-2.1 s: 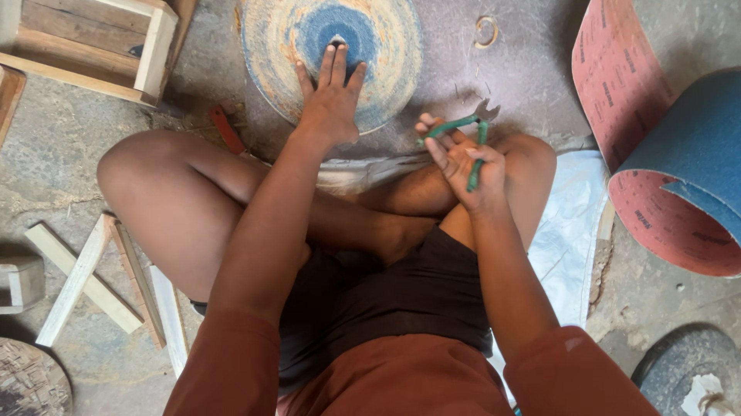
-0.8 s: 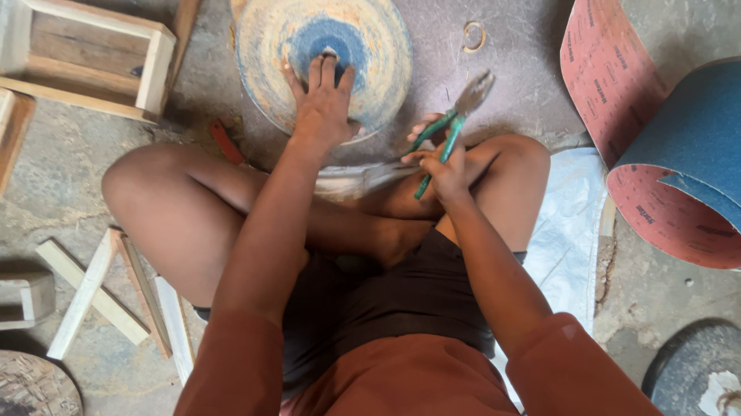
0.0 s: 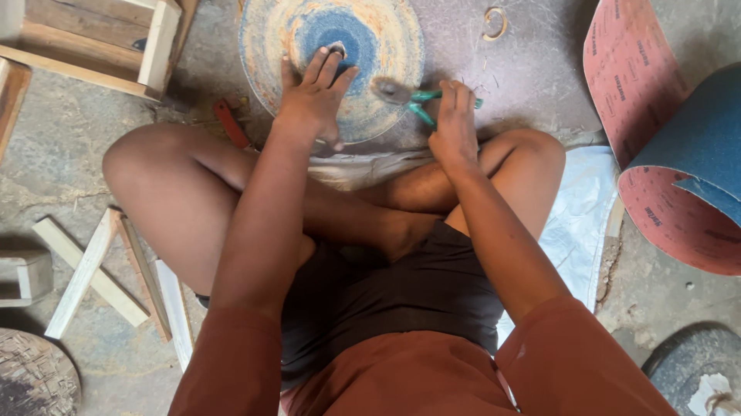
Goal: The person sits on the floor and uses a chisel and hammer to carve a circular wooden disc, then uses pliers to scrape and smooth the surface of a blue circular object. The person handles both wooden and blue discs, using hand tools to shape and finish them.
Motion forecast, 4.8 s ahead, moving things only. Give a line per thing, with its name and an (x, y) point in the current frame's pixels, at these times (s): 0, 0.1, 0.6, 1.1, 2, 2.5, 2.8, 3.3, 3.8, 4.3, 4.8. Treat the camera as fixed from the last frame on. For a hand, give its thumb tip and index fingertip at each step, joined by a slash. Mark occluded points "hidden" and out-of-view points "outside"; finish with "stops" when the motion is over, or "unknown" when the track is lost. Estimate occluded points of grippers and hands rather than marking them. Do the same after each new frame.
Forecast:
worn blue sanding disc: (333, 51) (331, 53) (328, 55) (329, 50) (333, 55) (340, 61) (335, 52) (335, 59) (334, 68) stops
green-handled pliers: (417, 98) (416, 99) (421, 95) (419, 95) (437, 107) (456, 133) (459, 114) (433, 85) (422, 100) (420, 110) (438, 102)
left hand: (330, 151)/(353, 69) (339, 152)/(352, 69) (339, 123)/(336, 56) (345, 118)/(338, 55) (366, 118)/(341, 53) (366, 122)/(363, 44) (376, 149)/(361, 60) (340, 156)/(330, 62) (337, 141)/(324, 62) stops
right hand: (446, 130)/(445, 83) (444, 130)/(443, 83) (445, 126)/(447, 82) (443, 127)/(444, 87) (440, 127)/(428, 126) (454, 134)/(429, 125) (456, 128)/(431, 115) (431, 114)/(441, 71) (450, 124)/(433, 86) (445, 133)/(440, 105) (443, 124)/(423, 115)

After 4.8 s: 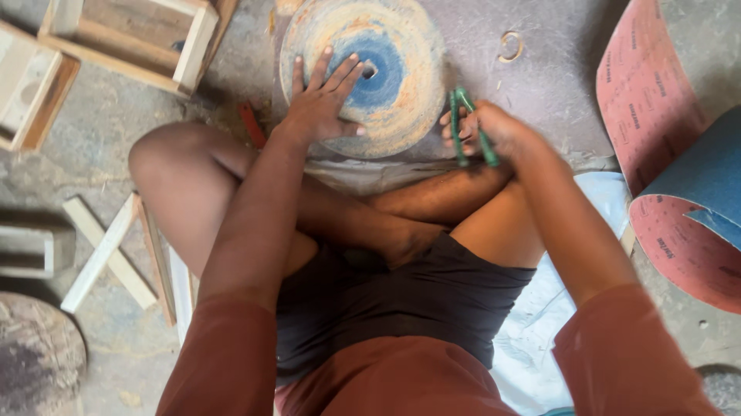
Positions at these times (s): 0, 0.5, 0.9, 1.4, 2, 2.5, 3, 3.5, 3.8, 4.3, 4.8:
worn blue sanding disc: (366, 70) (367, 68) (371, 66) (350, 67) (346, 72) (351, 71) (349, 68) (355, 74) (354, 65) (340, 57) (340, 60)
green-handled pliers: (462, 111) (485, 132) (497, 112) (464, 98) (432, 110) (434, 118) (485, 125) (495, 132) (503, 119) (430, 102) (417, 112)
left hand: (362, 138)/(360, 64) (370, 138)/(368, 62) (382, 161)/(381, 76) (345, 160)/(347, 81) (344, 152)/(352, 81) (350, 151)/(352, 82) (349, 149)/(350, 80) (380, 173)/(372, 87) (330, 159)/(364, 90) (306, 131)/(344, 85) (326, 145)/(344, 79)
right hand: (465, 133)/(446, 122) (488, 150)/(466, 126) (479, 135)/(480, 103) (476, 127)/(479, 86) (455, 132)/(447, 98) (452, 141)/(447, 128) (484, 139)/(453, 124) (504, 143)/(465, 121) (495, 142)/(476, 103) (457, 129)/(449, 93) (447, 135)/(431, 102)

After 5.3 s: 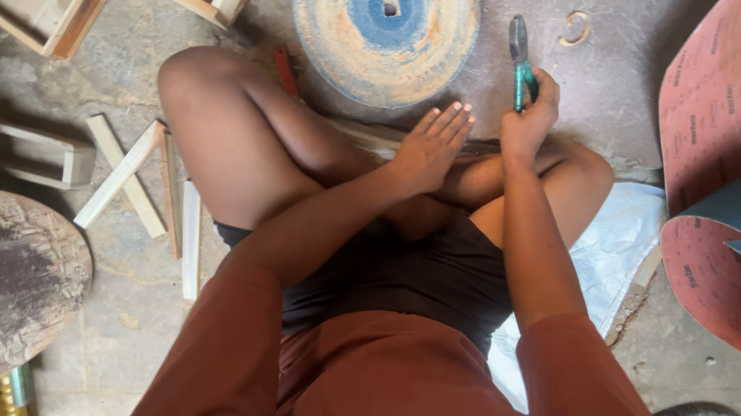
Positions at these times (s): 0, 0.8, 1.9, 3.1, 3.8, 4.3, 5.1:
worn blue sanding disc: (388, 16) (396, 14) (378, 6) outside outside outside outside
green-handled pliers: (521, 69) (483, 70) (493, 101) (460, 41) (455, 48) (446, 75) (526, 120)
left hand: (446, 156)/(473, 110) (404, 118)/(372, 45) (409, 119)/(398, 27) (371, 73)/(370, 50) (376, 78)/(366, 54) (378, 82)/(368, 37) (384, 100)/(394, 7)
right hand: (523, 106)/(531, 67) (505, 108)/(504, 64) (491, 120)/(462, 102) (476, 81)/(482, 36) (470, 80)/(474, 54) (447, 107)/(434, 90) (519, 142)/(501, 110)

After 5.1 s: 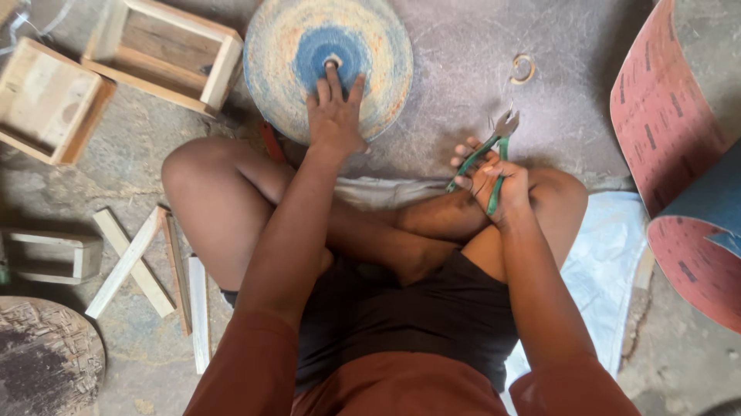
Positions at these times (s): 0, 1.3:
worn blue sanding disc: (330, 62) (363, 90)
left hand: (363, 149)/(357, 71) (357, 150)/(329, 85)

